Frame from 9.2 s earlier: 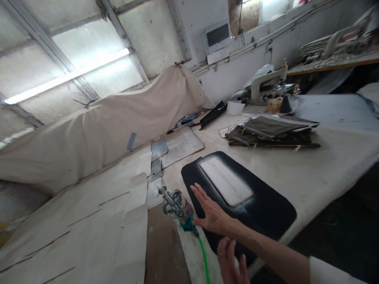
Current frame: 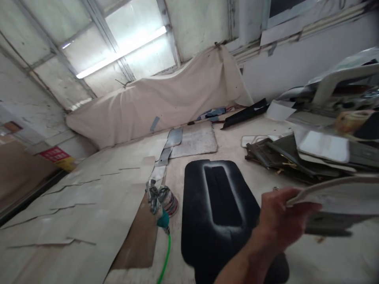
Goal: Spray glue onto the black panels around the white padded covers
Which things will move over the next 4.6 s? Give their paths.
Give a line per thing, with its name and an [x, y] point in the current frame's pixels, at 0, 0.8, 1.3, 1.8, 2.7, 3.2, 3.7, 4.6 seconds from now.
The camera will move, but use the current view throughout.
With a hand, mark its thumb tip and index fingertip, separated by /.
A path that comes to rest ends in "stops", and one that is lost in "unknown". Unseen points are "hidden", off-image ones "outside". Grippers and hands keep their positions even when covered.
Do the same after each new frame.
black panel with a slot: [225, 217] [216, 221] [215, 233] [208, 231] [217, 223] [219, 228] stops
white padded cover with olive fabric: [338, 204] hidden hidden [224, 208] [217, 194] stops
left hand: [331, 207]/[328, 201] [205, 262]/[209, 250] [168, 182]/[173, 181] [154, 142]/[157, 142] [159, 143]/[162, 144] [160, 145]/[163, 146] [160, 146]/[163, 146] [154, 153]/[158, 153]

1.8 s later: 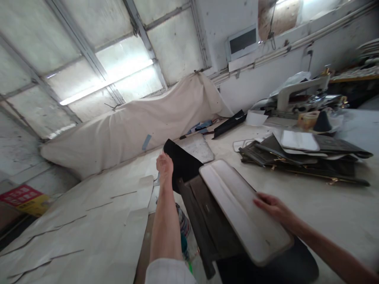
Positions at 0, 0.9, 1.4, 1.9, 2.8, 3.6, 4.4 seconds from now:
black panel with a slot: [237, 237] [241, 227] [244, 233] [245, 232] [242, 235] [234, 227] [239, 226]
white padded cover with olive fabric: [243, 210] [228, 201] [230, 200] [232, 201] [230, 200] [235, 201] [230, 202]
left hand: [165, 154]/[166, 154] [170, 154]/[172, 155] [172, 156]/[173, 157] [172, 156]/[173, 157] [167, 164]/[170, 164] [253, 278]/[245, 241] [179, 276]/[175, 268]
right hand: [249, 202]/[248, 206] [235, 196]/[237, 199] [236, 197]/[238, 195] [240, 198]/[238, 194] [223, 210]/[219, 199] [234, 196]/[232, 198] [231, 214]/[225, 212]

